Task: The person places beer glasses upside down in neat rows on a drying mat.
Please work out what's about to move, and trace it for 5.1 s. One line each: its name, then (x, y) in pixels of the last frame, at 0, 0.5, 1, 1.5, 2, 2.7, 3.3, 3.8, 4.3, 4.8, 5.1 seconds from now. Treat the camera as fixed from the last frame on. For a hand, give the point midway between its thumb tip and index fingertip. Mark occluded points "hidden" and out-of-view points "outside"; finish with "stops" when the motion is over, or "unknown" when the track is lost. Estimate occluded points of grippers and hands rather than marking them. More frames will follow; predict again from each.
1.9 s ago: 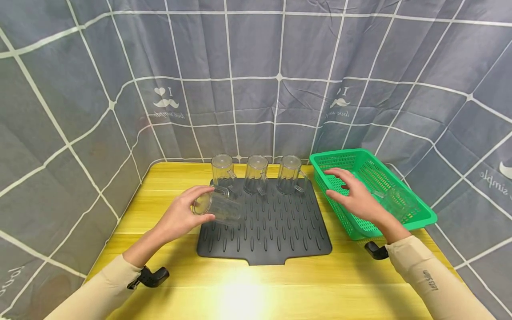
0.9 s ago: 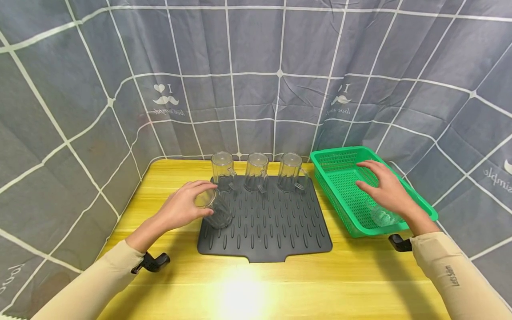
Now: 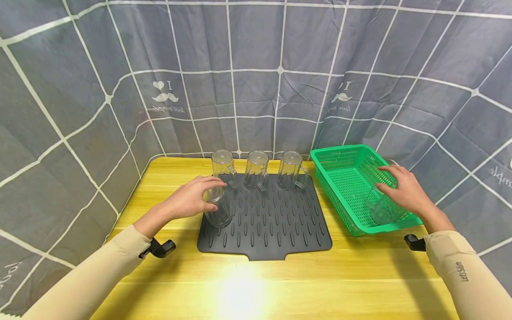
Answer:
left hand: (219, 197) (221, 197) (221, 197) (224, 196) (226, 195) (231, 194) (253, 218) (261, 232) (262, 236) stops
right hand: (375, 176) (378, 181) (377, 186) (379, 191) (378, 192) (379, 193) (378, 193) (377, 193) (375, 193) stops

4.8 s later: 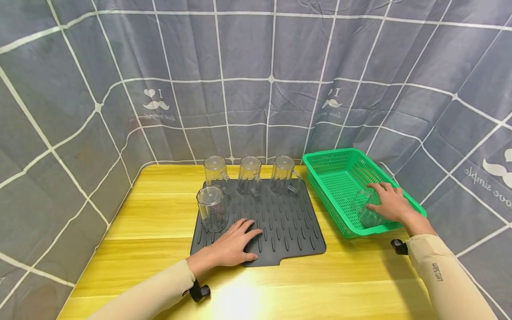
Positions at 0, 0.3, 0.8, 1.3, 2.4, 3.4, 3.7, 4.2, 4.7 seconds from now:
clear glass beer mug: (370, 208) (369, 208) (368, 208) (363, 199) (351, 185) (328, 189) (321, 192) (307, 198) (293, 204)
left hand: (258, 244) (257, 244) (258, 245) (258, 246) (257, 246) (257, 241) (258, 236) (260, 226) (262, 217)
right hand: (365, 196) (364, 196) (363, 196) (361, 185) (356, 169) (334, 174) (327, 176) (313, 183) (301, 190)

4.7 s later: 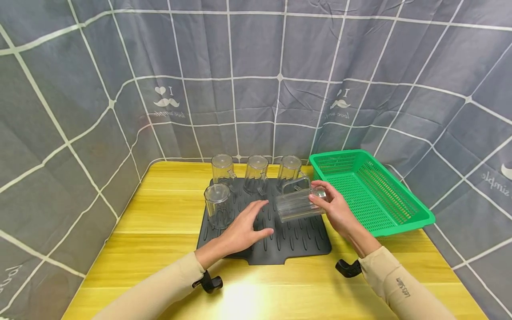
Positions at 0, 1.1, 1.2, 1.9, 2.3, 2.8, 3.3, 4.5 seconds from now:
clear glass beer mug: (300, 204) (289, 210) (288, 210) (279, 209) (271, 207) (260, 204) (257, 209) (255, 209)
left hand: (269, 215) (272, 212) (272, 212) (269, 208) (265, 203) (258, 199) stops
right hand: (308, 190) (299, 197) (299, 197) (290, 201) (290, 204) (291, 208) (294, 211) (294, 215)

